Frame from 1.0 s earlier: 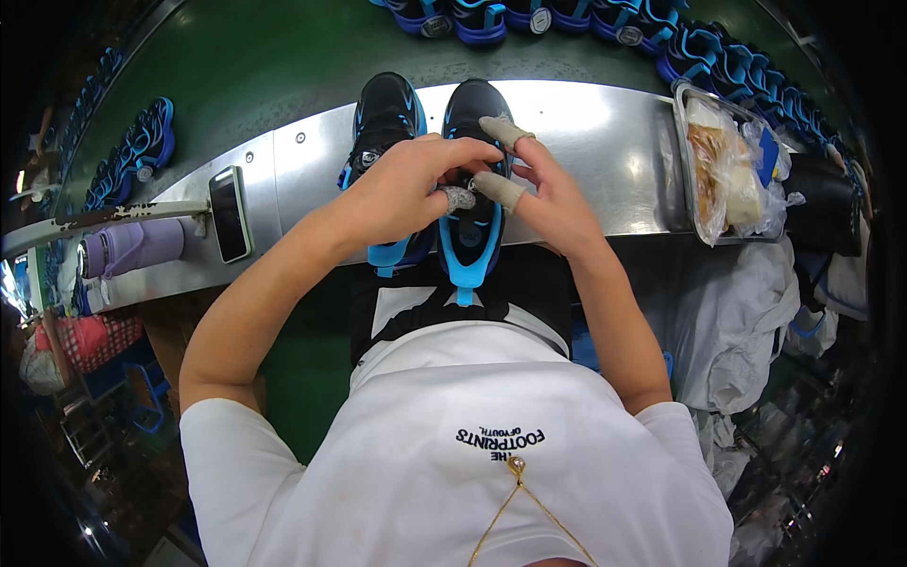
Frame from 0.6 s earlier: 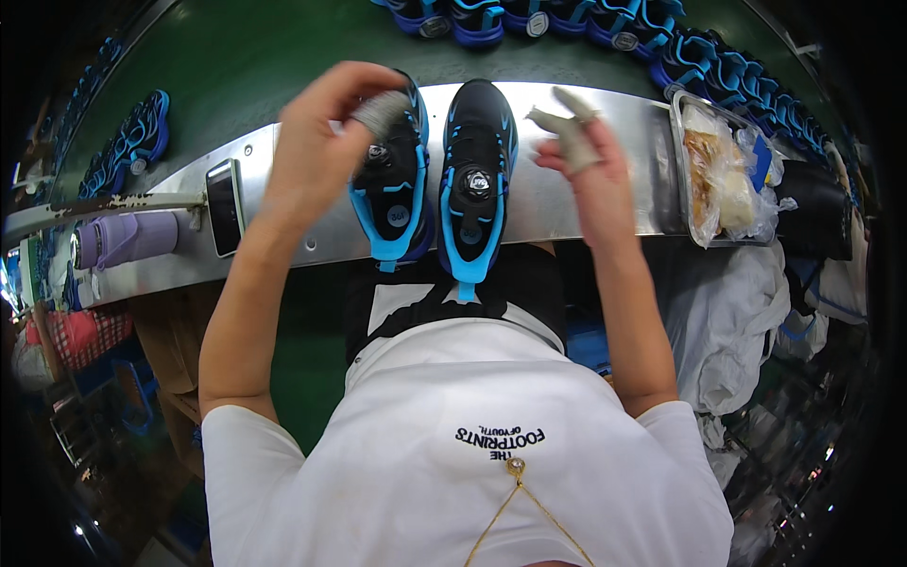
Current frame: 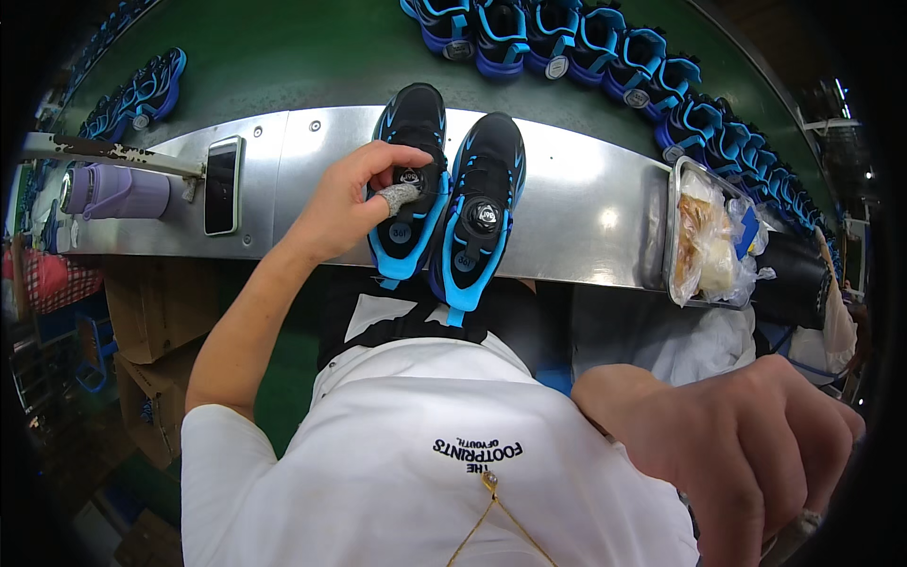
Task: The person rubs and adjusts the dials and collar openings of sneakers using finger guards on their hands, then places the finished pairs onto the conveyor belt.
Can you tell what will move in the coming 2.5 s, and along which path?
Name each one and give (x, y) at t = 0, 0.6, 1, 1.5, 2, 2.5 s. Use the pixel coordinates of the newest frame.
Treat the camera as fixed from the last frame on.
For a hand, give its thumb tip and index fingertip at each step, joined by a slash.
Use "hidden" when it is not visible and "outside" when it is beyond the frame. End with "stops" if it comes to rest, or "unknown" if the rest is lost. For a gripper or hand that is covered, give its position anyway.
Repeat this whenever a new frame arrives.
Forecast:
left hand: (389, 201)/(422, 164) (397, 208)/(428, 162) (397, 204)/(426, 167) (412, 197)/(414, 146) (408, 198)/(403, 160) (417, 327)/(466, 279)
right hand: (786, 516)/(795, 499) (793, 512)/(808, 486) (784, 520)/(803, 488) (776, 536)/(800, 498) (785, 436)/(819, 384) (620, 179)/(587, 159)

